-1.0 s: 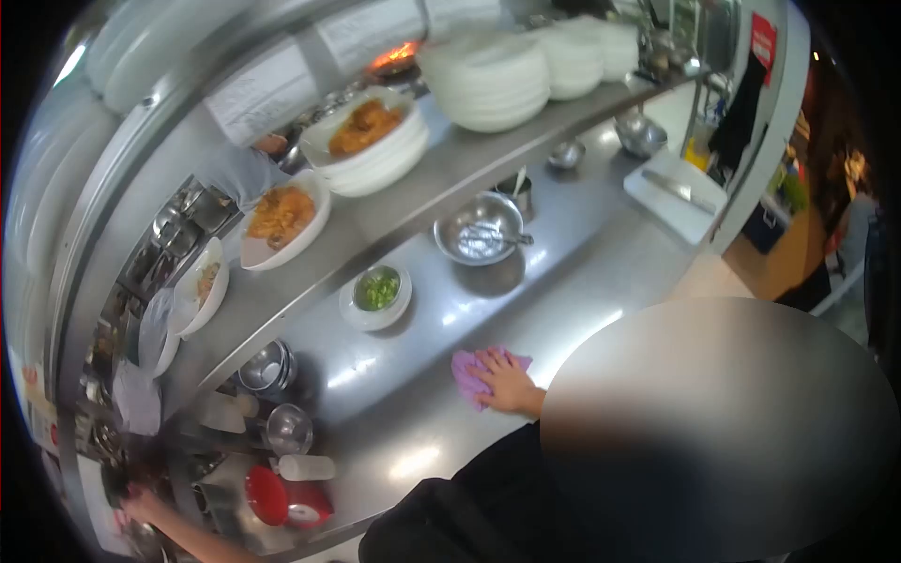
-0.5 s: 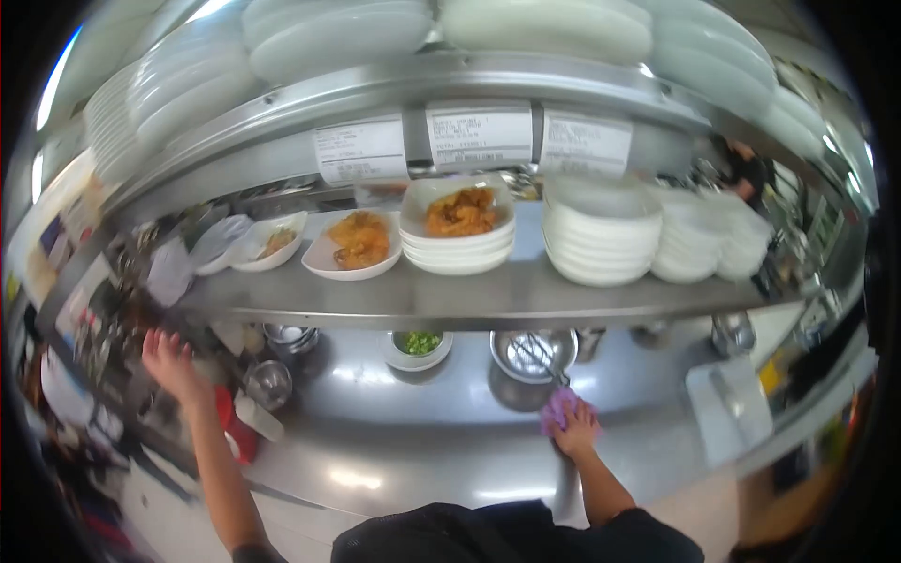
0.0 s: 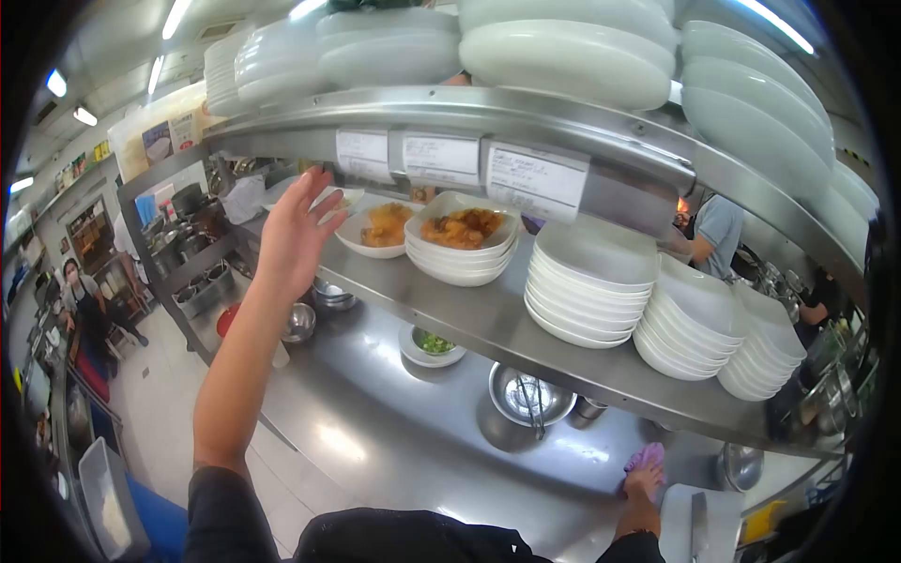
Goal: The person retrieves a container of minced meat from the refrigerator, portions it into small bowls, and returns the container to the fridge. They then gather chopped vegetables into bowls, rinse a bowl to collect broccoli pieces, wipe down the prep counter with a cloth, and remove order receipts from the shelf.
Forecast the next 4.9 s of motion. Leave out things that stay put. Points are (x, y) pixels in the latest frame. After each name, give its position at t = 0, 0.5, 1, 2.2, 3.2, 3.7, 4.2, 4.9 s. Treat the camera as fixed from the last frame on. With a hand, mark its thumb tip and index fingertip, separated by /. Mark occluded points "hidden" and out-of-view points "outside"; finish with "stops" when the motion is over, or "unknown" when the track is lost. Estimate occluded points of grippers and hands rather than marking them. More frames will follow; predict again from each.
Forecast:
purple cloth: (645, 462) (618, 559) (591, 559) (540, 504) (434, 456) (438, 453) (364, 411) (508, 523)
white order receipt: (363, 153) (366, 209) (427, 171) hidden hidden hidden hidden hidden
left hand: (305, 176)/(320, 168) (354, 239)/(360, 220) (407, 176)/(412, 165) (244, 219)/(243, 208) (230, 178)/(239, 165) (229, 172)/(229, 164) (351, 407)/(354, 388) (518, 491)/(518, 491)
right hand: (633, 462)/(652, 452) (610, 559)/(631, 552) outside/(601, 558) (513, 503)/(543, 488) (406, 452)/(431, 437) (405, 444)/(431, 431) (412, 440)/(421, 433) (580, 498)/(582, 494)

